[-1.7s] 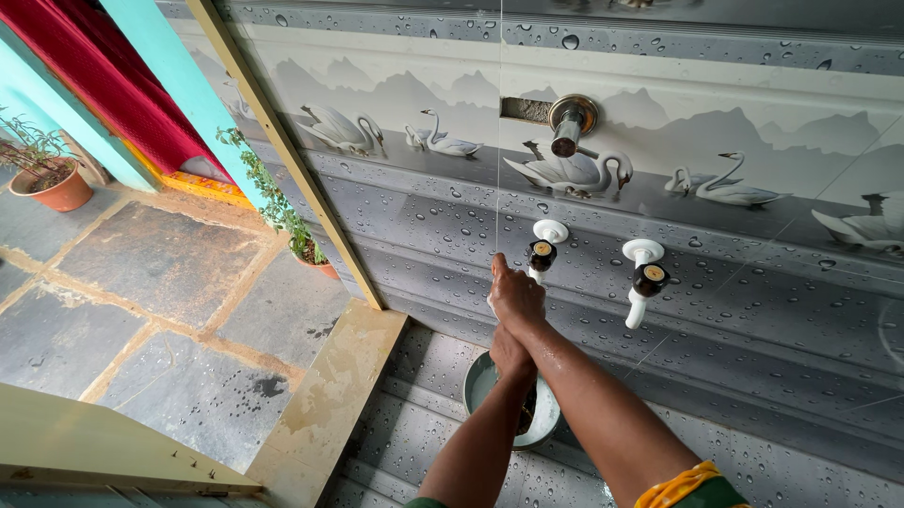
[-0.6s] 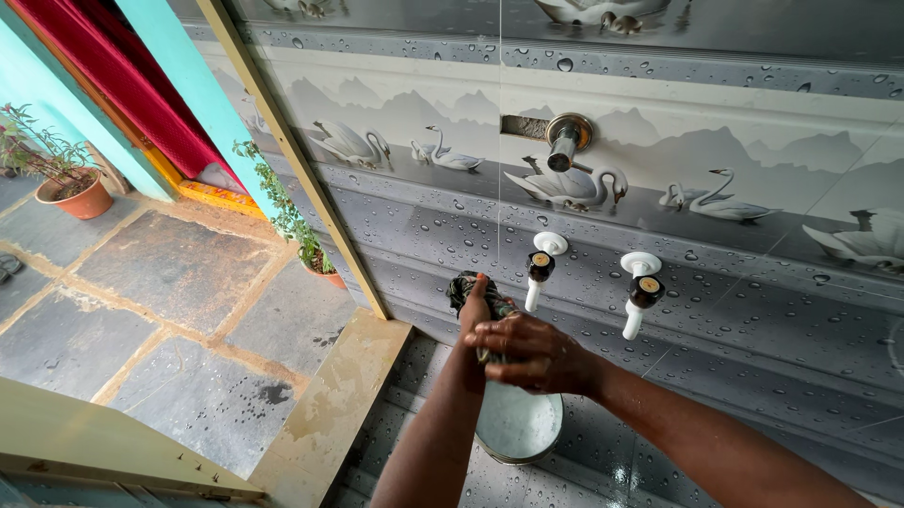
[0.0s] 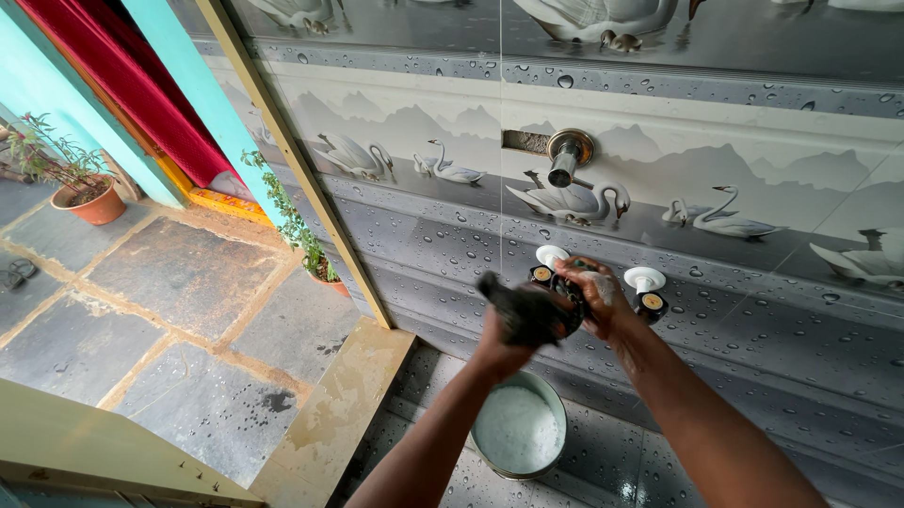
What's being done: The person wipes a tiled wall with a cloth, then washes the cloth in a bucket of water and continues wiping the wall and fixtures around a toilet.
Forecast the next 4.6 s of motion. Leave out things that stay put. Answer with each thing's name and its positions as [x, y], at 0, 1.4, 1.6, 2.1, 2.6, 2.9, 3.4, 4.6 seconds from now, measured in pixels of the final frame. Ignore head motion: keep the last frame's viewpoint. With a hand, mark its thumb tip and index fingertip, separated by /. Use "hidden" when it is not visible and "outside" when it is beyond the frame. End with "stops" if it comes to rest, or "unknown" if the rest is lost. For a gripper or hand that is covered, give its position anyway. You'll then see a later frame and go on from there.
dark green plaid cloth: [534, 310] [476, 336] [486, 333] [512, 327] [586, 347] [639, 334] [795, 425] outside
left hand: [559, 331]/[557, 302] [558, 380]/[565, 370] [557, 377]/[563, 366] [549, 397]/[542, 380] [600, 330]/[585, 294] [668, 320]/[643, 293] [837, 433]/[833, 402] outside
right hand: [560, 264]/[559, 268] [478, 343]/[481, 338] [490, 338]/[491, 335] [537, 303]/[538, 299] [576, 286]/[587, 268] [682, 308]/[696, 281] [838, 412]/[851, 409] unknown

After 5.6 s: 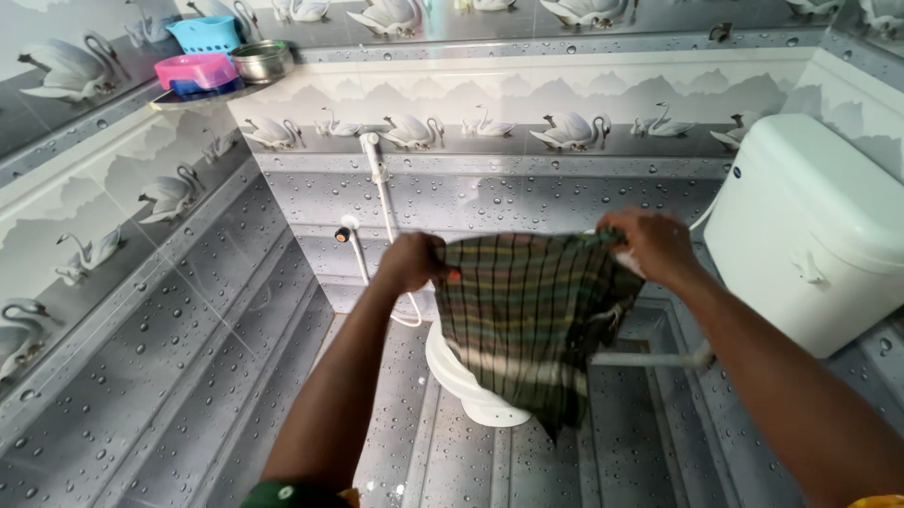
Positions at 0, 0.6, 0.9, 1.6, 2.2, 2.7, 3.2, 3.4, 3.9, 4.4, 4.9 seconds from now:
dark green plaid cloth: [525, 313] [515, 346] [510, 305] [531, 311] [515, 335] [485, 356] [515, 315] [498, 298] [507, 335] [523, 313] [513, 331]
left hand: [454, 274]/[440, 266] [454, 283]/[439, 278] [458, 287]/[451, 276] [457, 262]/[449, 271] [455, 250]/[456, 257] [527, 307]/[533, 293] [485, 278]/[489, 280] [500, 263]/[502, 253] [518, 267]/[498, 256] [519, 240]/[492, 247] [495, 251]/[489, 264]
right hand: [613, 244]/[602, 228] [609, 285]/[598, 266] [610, 288]/[599, 272] [593, 276]/[613, 250] [574, 304]/[572, 272] [530, 327]/[519, 284] [563, 294]/[572, 279] [557, 303]/[544, 280] [510, 329]/[531, 309] [521, 313]/[517, 293] [546, 337]/[544, 310]

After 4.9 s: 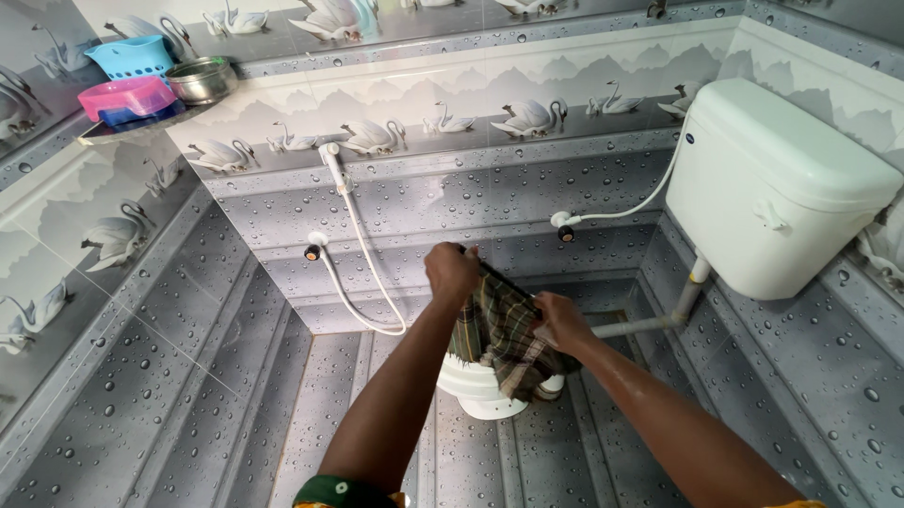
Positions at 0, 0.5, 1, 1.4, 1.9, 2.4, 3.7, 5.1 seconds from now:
dark green plaid cloth: [504, 327] [520, 323] [518, 323] [531, 332] [527, 309] [548, 288] outside outside
left hand: [476, 249]/[472, 263] [445, 266]/[440, 276] [469, 280]/[457, 272] [466, 301]/[460, 287] [473, 288]/[433, 266] [495, 264]/[485, 254] [618, 46]/[620, 24] outside
right hand: [537, 328]/[531, 301] [561, 292]/[553, 287] [579, 297]/[573, 291] [592, 303]/[596, 302] [557, 293]/[593, 241] [577, 287]/[570, 259] outside outside

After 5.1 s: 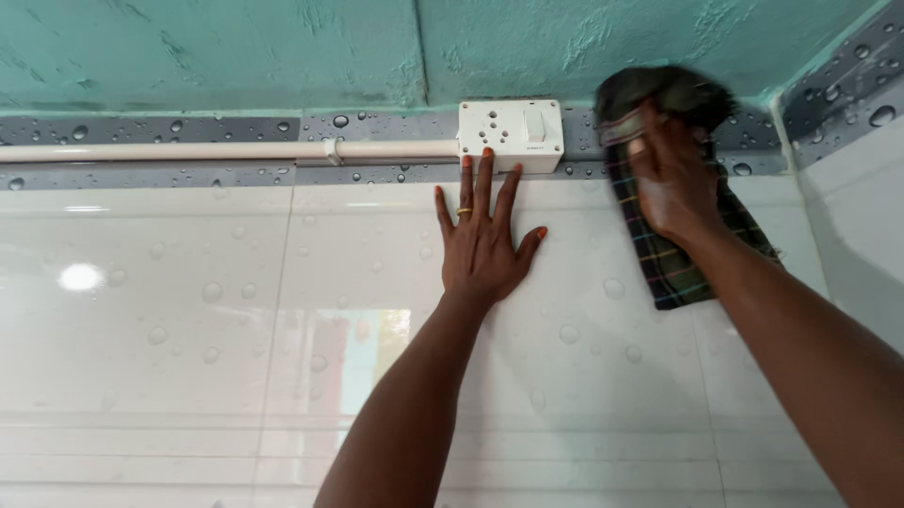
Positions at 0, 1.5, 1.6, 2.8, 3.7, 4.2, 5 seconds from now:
dark green plaid cloth: [675, 183] [764, 181] [762, 175] [656, 207] [621, 291] [575, 187] [673, 245]
left hand: [546, 227]/[518, 161] [548, 225]/[525, 169] [549, 224]/[525, 170] [459, 231]/[420, 188] [455, 235]/[419, 191] [450, 231]/[417, 188] [462, 219]/[419, 181]
right hand: [634, 147]/[649, 103] [686, 145]/[713, 108] [700, 145]/[731, 100] [605, 174]/[610, 141] [555, 266]/[573, 230] [475, 159]/[504, 105] [611, 222]/[636, 206]

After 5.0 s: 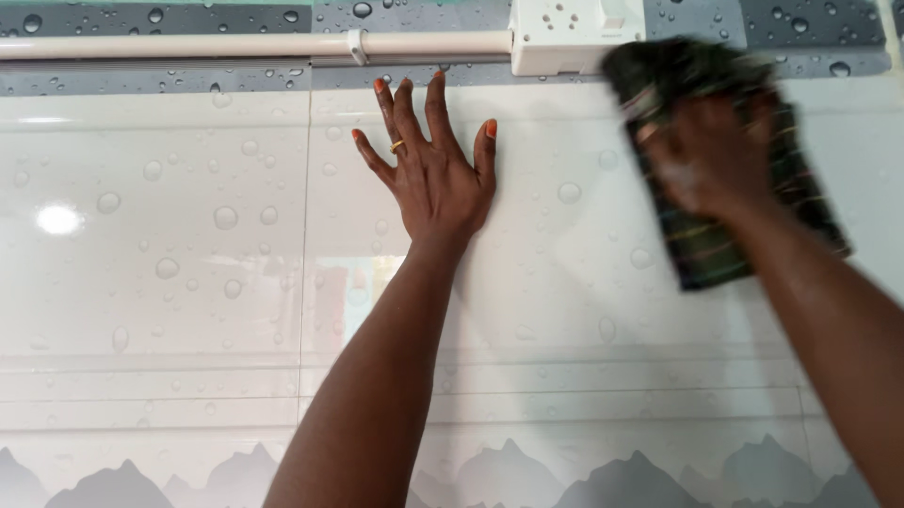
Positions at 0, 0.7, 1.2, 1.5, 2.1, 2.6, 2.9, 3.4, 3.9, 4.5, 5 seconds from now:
dark green plaid cloth: [720, 158] [784, 104] [705, 114] [826, 88] [812, 174] [566, 227] [562, 126] [480, 104] [527, 119] [488, 208] [441, 473]
left hand: [489, 124]/[433, 76] [524, 147]/[470, 67] [518, 136]/[458, 44] [512, 131]/[457, 40] [520, 143]/[476, 63] [402, 172]/[362, 118] [396, 177]/[342, 121] [403, 189]/[341, 115] [396, 194]/[338, 120] [368, 190]/[334, 145] [342, 385]/[334, 375]
right hand: [651, 133]/[674, 117] [722, 73]/[746, 29] [638, 90]/[646, 57] [757, 46]/outside [723, 144]/[762, 93] [480, 215]/[509, 169] [458, 104]/[502, 43] [380, 53]/[419, 31] [421, 57]/[463, 35] [393, 197]/[396, 153] [371, 463]/[381, 442]

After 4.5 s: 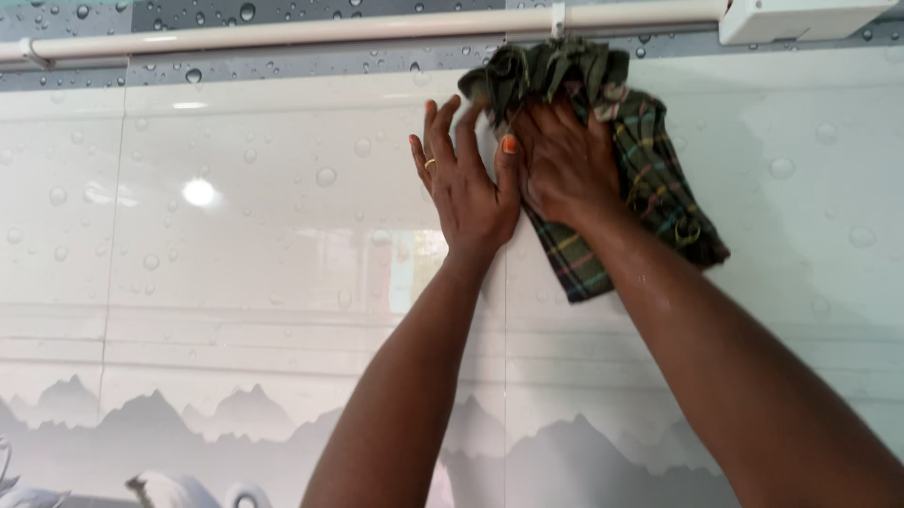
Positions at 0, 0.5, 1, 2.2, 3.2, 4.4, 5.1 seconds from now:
dark green plaid cloth: [600, 162] [545, 395] [528, 341] [570, 299] [706, 376] [604, 497] [584, 366]
left hand: [508, 141]/[477, 104] [470, 310]/[460, 304] [476, 321]/[452, 285] [485, 325]/[454, 278] [489, 320]/[453, 279] [466, 359]/[438, 311] [451, 395]/[425, 345]
right hand: [513, 152]/[516, 113] [484, 382]/[491, 367] [472, 328]/[488, 294] [511, 286]/[532, 249] [640, 356]/[671, 316] [544, 493]/[572, 460] [521, 352]/[555, 327]

